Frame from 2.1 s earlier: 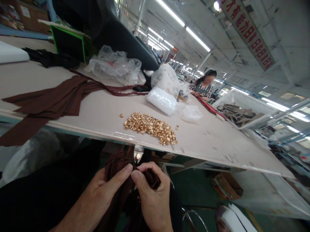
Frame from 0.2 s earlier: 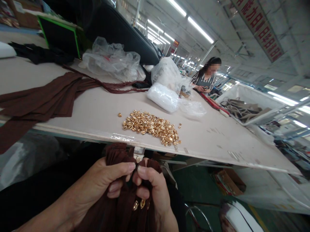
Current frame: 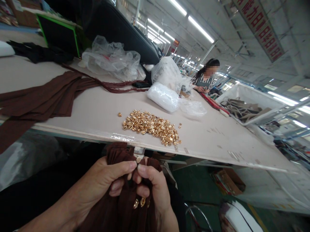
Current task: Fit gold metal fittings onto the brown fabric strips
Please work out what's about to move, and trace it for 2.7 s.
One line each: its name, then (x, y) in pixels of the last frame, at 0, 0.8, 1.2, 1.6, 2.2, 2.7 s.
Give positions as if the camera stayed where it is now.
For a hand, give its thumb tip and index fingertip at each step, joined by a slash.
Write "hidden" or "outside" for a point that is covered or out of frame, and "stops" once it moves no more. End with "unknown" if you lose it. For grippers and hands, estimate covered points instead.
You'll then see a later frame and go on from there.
bundle of plain brown fabric strips: (116, 159) (114, 158) (114, 155) (120, 159) (116, 164) (115, 165)
bundle of brown strips with gold fittings: (151, 173) (156, 168) (154, 155) (151, 160) (150, 136) (159, 152)
left hand: (140, 162)/(134, 173) (135, 154)/(125, 175) (135, 148)/(117, 180) (147, 161)/(133, 174) (136, 166)/(125, 183) (135, 168)/(129, 176)
right hand: (139, 167)/(138, 179) (145, 154)/(144, 169) (146, 142)/(149, 154) (134, 151)/(135, 161) (143, 132)/(143, 134) (145, 145)/(147, 143)

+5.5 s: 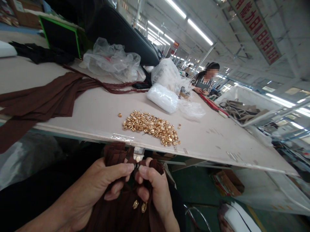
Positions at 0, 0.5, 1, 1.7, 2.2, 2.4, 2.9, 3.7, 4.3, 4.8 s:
bundle of plain brown fabric strips: (115, 159) (117, 157) (116, 157) (122, 154) (120, 161) (119, 164) (118, 165) (117, 170) (114, 172) (114, 170)
bundle of brown strips with gold fittings: (154, 173) (153, 169) (155, 169) (160, 143) (174, 161) (168, 149) (164, 156) (153, 175) (143, 190) (147, 186)
left hand: (138, 165)/(129, 176) (140, 164)/(131, 179) (139, 157)/(128, 171) (145, 157)/(135, 165) unknown
right hand: (140, 167)/(145, 177) (140, 164)/(142, 176) (141, 158)/(141, 169) (144, 132)/(145, 136) (158, 151)/(162, 155) (161, 142)/(161, 145) (155, 147)/(153, 148) (137, 164)/(135, 166) (135, 172)/(127, 171) (134, 169)/(132, 168)

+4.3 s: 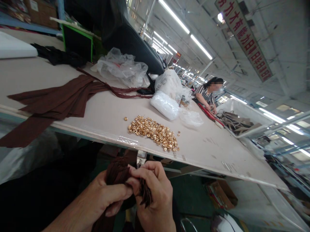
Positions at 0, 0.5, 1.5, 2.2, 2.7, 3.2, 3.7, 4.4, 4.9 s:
bundle of plain brown fabric strips: (118, 173) (118, 171) (122, 178) (115, 173) (117, 165) (119, 163) (120, 161) stops
bundle of brown strips with gold fittings: (145, 191) (149, 188) (151, 188) (152, 210) (158, 181) (156, 177) (157, 176) (156, 173) (159, 172)
left hand: (134, 185)/(133, 186) (135, 180)/(130, 187) (140, 191)/(136, 187) (137, 171)/(127, 184) (137, 169)/(130, 184) (140, 171)/(133, 178) (140, 167)/(130, 178) (143, 165)/(132, 174) (143, 162)/(133, 172)
right hand: (138, 174)/(131, 172) (138, 171)/(136, 170) (130, 181)/(131, 187) (139, 190)/(133, 191) (147, 172)/(144, 183) (142, 173)/(148, 180) (142, 172)/(148, 180) (142, 168)/(144, 176) (144, 162)/(146, 173)

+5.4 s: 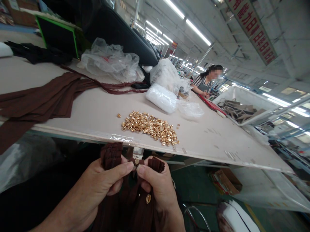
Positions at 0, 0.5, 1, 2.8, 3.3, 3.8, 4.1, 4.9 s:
bundle of plain brown fabric strips: (112, 159) (113, 159) (114, 158) (118, 164) (117, 164) (117, 163) (116, 165) (116, 166)
bundle of brown strips with gold fittings: (155, 169) (154, 169) (154, 168) (154, 159) (168, 149) (159, 173) (150, 172) (149, 186)
left hand: (134, 163)/(124, 173) (137, 162)/(128, 169) (137, 159)/(131, 162) (144, 166)/(134, 163) unknown
right hand: (137, 168)/(144, 173) (137, 165)/(143, 172) (137, 160)/(143, 169) (136, 147)/(140, 156) (160, 141)/(162, 147) (144, 162)/(142, 162) (135, 162)/(138, 159) (118, 186)/(127, 183)

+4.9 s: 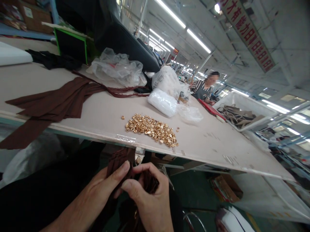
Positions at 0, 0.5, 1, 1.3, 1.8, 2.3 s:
bundle of plain brown fabric strips: (119, 164) (112, 163) (116, 163) (115, 162) hidden hidden
bundle of brown strips with gold fittings: (149, 183) (152, 182) (152, 192) (151, 182) (154, 174) (153, 170)
left hand: (129, 165)/(127, 177) (133, 162)/(129, 173) (135, 164)/(124, 181) (135, 168)/(125, 180) unknown
right hand: (122, 181)/(129, 179) (134, 171)/(134, 178) (135, 179)/(132, 184) (132, 177)/(137, 180) (142, 166)/(146, 175) (140, 164)/(142, 174)

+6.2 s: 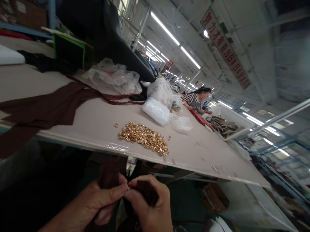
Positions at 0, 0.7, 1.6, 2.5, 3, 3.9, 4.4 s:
bundle of plain brown fabric strips: hidden (108, 172) (110, 185) (107, 168) (110, 165) (111, 165) (111, 164)
bundle of brown strips with gold fittings: (146, 193) (141, 181) (144, 195) (147, 185) (145, 181) (144, 179) (147, 176)
gold metal fitting: (128, 187) (130, 166) (131, 168) stops
right hand: (125, 190)/(127, 189) (131, 171)/(127, 166) (128, 187)/(125, 191) (136, 177)/(136, 189) (133, 175)/(133, 188) (130, 173)/(130, 185) (134, 166)/(135, 178)

